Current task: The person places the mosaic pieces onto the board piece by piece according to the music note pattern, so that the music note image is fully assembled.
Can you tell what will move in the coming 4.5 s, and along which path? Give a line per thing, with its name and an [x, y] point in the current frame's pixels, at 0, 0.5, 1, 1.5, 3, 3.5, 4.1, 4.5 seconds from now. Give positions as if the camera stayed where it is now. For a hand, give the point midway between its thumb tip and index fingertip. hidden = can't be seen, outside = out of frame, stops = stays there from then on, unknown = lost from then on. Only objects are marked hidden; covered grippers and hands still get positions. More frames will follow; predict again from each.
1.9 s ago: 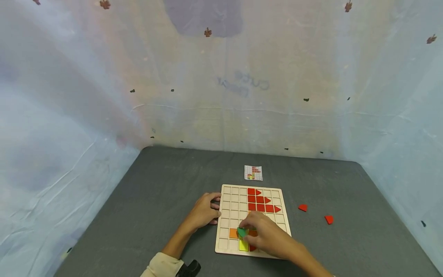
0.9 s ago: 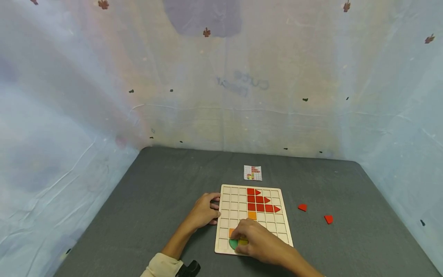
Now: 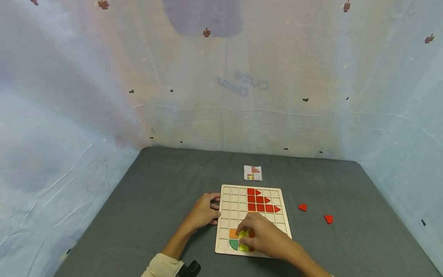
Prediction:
red quarter-circle mosaic piece: [303, 207] [303, 207] hidden hidden [303, 209] [303, 209] [298, 204] [290, 203]
right hand: [236, 239] [256, 217] [275, 202] [289, 196] [300, 211] [300, 212] [293, 208] [285, 207]

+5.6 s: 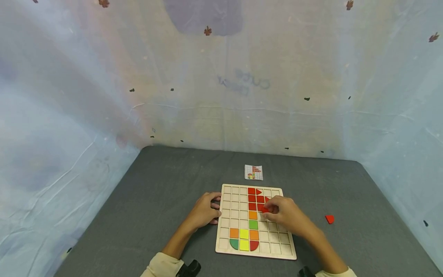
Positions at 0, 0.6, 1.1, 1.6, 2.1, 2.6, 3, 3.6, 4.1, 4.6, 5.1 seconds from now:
red quarter-circle mosaic piece: [266, 209] [254, 211] [246, 217] [244, 220] [243, 223] stops
right hand: [261, 215] [250, 215] [242, 221] [240, 224] [242, 227] [244, 224] [259, 214] [287, 200] [307, 198] [319, 203] [327, 211]

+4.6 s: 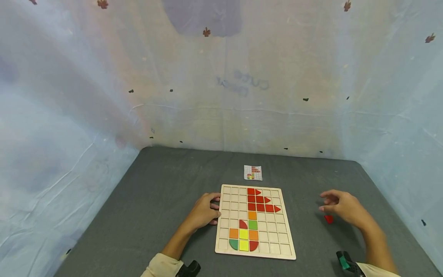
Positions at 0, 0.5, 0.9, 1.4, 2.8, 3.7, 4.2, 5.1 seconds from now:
red quarter-circle mosaic piece: [329, 219] [328, 218] [322, 216] [320, 216] [316, 211] [294, 204] [277, 205] [252, 209]
right hand: [318, 203] [326, 211] [321, 212] [321, 215] [315, 214] [290, 207] [275, 208] [250, 212]

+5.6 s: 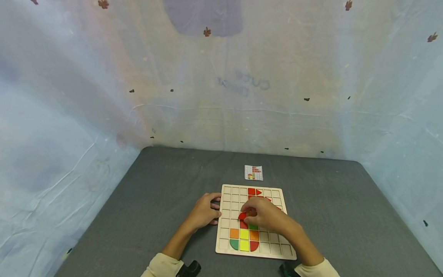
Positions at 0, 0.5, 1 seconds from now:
red quarter-circle mosaic piece: [242, 216] [237, 221] [235, 224]
right hand: [240, 218] [233, 223] [231, 224]

